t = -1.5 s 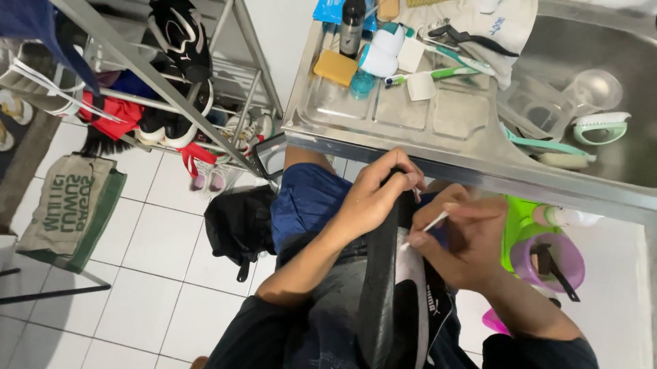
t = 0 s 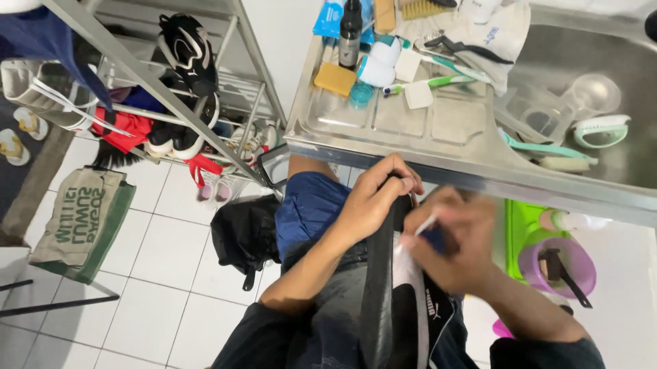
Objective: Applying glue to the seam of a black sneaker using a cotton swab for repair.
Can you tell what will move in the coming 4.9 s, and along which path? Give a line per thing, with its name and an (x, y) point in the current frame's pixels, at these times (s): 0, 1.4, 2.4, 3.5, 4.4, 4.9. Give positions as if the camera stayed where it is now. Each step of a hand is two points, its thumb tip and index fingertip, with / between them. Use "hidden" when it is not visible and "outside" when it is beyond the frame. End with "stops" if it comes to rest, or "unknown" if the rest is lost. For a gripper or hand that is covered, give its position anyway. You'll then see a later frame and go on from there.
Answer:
black Puma sneaker with pale stripe: (406, 287) (403, 283) (383, 275) (431, 172) (435, 184) (421, 174)
white cotton swab: (419, 230) (418, 231) (473, 207) (458, 247) (439, 236) (432, 229)
left hand: (413, 182)/(416, 188) (410, 183)/(413, 187) (354, 200)/(359, 180) (352, 216)/(316, 184) (366, 231)/(325, 195) (340, 221)/(305, 185)
right hand: (401, 239)/(435, 205) (399, 240)/(418, 225) (472, 206)/(501, 189) (440, 237)/(446, 239) (442, 237)/(449, 245) (441, 236)/(442, 234)

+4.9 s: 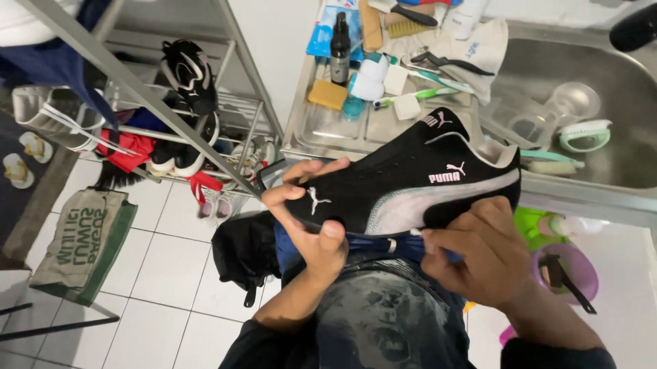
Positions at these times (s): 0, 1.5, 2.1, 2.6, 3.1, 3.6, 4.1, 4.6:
black Puma sneaker with pale stripe: (409, 182) (405, 145) (409, 136) stops
white cotton swab: (421, 234) (471, 144) (484, 136) (462, 76) outside hidden hidden hidden
left hand: (332, 226)/(301, 195) (363, 160)/(355, 110) (314, 91)/(316, 80) (312, 68)/(319, 73) (319, 80)/(322, 83) (322, 83)/(324, 89) (314, 73)/(318, 74) (347, 45)/outside
right hand: (430, 240)/(431, 238) (466, 146)/(471, 147) (488, 134)/(482, 127) (472, 77)/(467, 72) outside outside outside outside

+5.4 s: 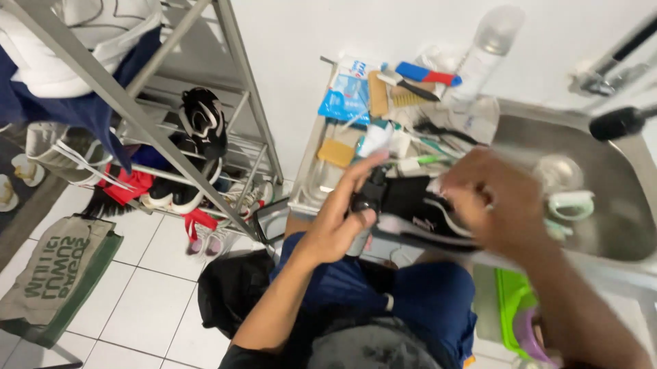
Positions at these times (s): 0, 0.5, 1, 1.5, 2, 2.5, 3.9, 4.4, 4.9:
black Puma sneaker with pale stripe: (416, 208) (416, 208) (416, 208) (416, 208) (416, 208) (416, 208) (416, 208) (424, 208) (392, 235)
white cotton swab: hidden (445, 256) (437, 253) (429, 259) (408, 287) (394, 295) (492, 226) (535, 209) (499, 211)
small dark bottle: (368, 203) (396, 270) (395, 268) (397, 275) (363, 216) (334, 110) (342, 160) stops
left hand: (371, 211)/(383, 157) (410, 285)/(429, 241) (413, 273)/(431, 239) (416, 280)/(434, 249) (377, 228)/(365, 175) (344, 107)/(333, 93) (314, 267)/(316, 251) (285, 264)/(283, 276) (337, 222)/(295, 180)
right hand: (450, 181)/(446, 188) (441, 250)/(434, 248) (435, 247)/(427, 248) (436, 255)/(426, 258) (419, 286)/(414, 286) (403, 297)/(400, 295) (495, 227)/(498, 225) (522, 196)/(524, 202) (501, 219)/(492, 216)

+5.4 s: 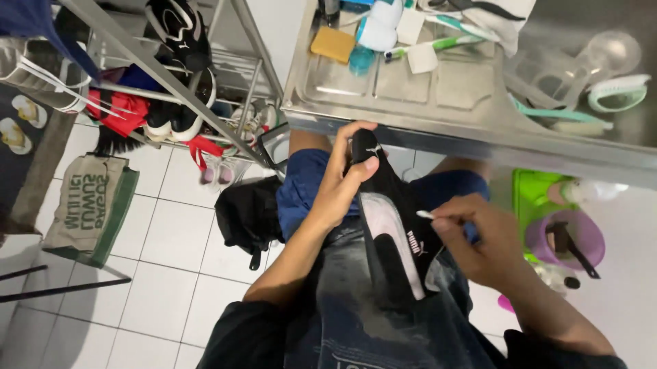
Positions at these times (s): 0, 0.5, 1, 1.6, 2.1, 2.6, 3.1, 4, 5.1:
black Puma sneaker with pale stripe: (395, 225) (400, 252) (392, 252) (372, 211) (373, 220) (376, 218) (375, 222) (374, 224) (370, 225)
white cotton swab: (428, 215) (423, 235) (412, 232) (394, 248) (395, 256) (388, 253) (395, 257) (394, 259) (390, 261)
left hand: (372, 159)/(369, 123) (394, 173)/(410, 138) (396, 177)/(412, 145) (310, 218)/(287, 166) (320, 233)/(298, 178) (324, 230)/(301, 175) (320, 237)/(297, 180) (320, 240)/(296, 182) (318, 247)/(290, 189)
right hand: (435, 219)/(440, 211) (433, 229)/(433, 229) (421, 229)/(423, 224) (410, 253)/(409, 256) (410, 259)/(415, 264) (400, 255)/(403, 259) (410, 255)/(411, 263) (407, 260)/(408, 261) (405, 263)/(402, 264)

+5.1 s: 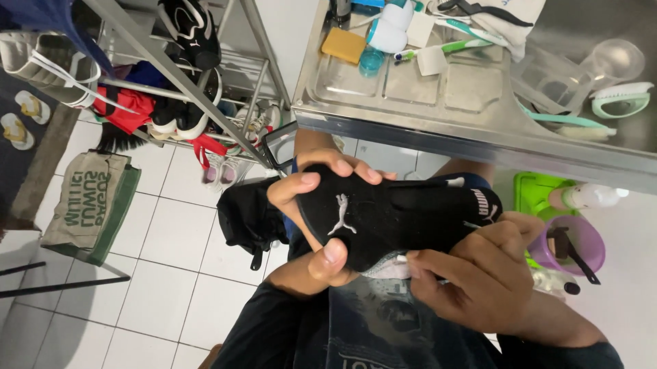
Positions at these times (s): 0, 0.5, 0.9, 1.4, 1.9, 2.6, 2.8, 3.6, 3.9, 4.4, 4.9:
black Puma sneaker with pale stripe: (392, 218) (395, 216) (394, 213) (397, 212) (397, 213) (397, 214) (397, 211) (401, 204) (399, 202) (399, 203) (402, 206)
white cotton swab: (404, 258) (403, 256) (407, 254) (413, 250) (410, 252) (406, 252) (414, 246) (414, 237) stops
left hand: (339, 239)/(312, 182) (343, 232)/(316, 176) (342, 227)/(319, 172) (344, 228)/(317, 174) (344, 234)/(317, 177) (343, 234)/(319, 177) (341, 231)/(315, 175) (348, 218)/(322, 166) (346, 218)/(320, 165) (346, 220)/(320, 168) (352, 221)/(326, 169)
right hand: (420, 259)/(416, 261) (418, 260)/(416, 259) (419, 258)/(420, 259) (426, 253)/(425, 255) (420, 259)/(418, 256) (418, 254)/(416, 254) (423, 246)/(428, 252) (426, 241)/(427, 239) stops

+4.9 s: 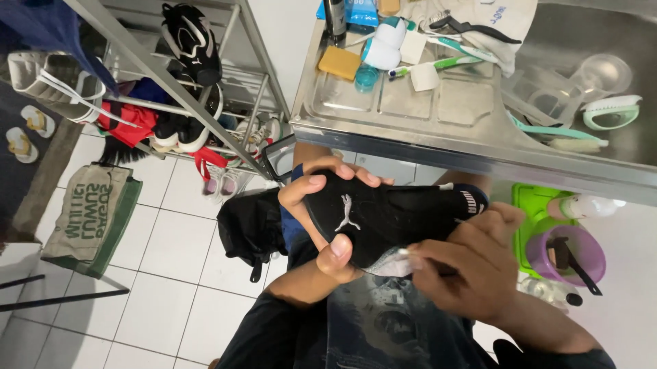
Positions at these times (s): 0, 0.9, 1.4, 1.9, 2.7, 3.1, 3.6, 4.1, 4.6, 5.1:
black Puma sneaker with pale stripe: (393, 220) (390, 215) (383, 210) (377, 212) (384, 216) (388, 218) (376, 203) (402, 145) (395, 153) (400, 159)
white cotton swab: (406, 252) (406, 248) (418, 248) (399, 249) (398, 250) (402, 252) (449, 247) (455, 163) (460, 91) (443, 91)
left hand: (345, 235)/(320, 184) (338, 228)/(316, 178) (319, 218)/(297, 171) (319, 239)/(293, 190) (328, 241)/(300, 192) (331, 243)/(305, 192) (319, 235)/(279, 191) (349, 221)/(302, 179) (331, 182)/(354, 150) (401, 192)/(388, 153)
right hand: (414, 252)/(416, 250) (414, 248)/(414, 246) (428, 251)/(429, 247) (413, 251)/(406, 247) (407, 252)/(404, 248) (412, 260)/(409, 251) (454, 245)/(467, 251) (543, 91)/(537, 93) (467, 88)/(468, 99) (453, 97)/(448, 89)

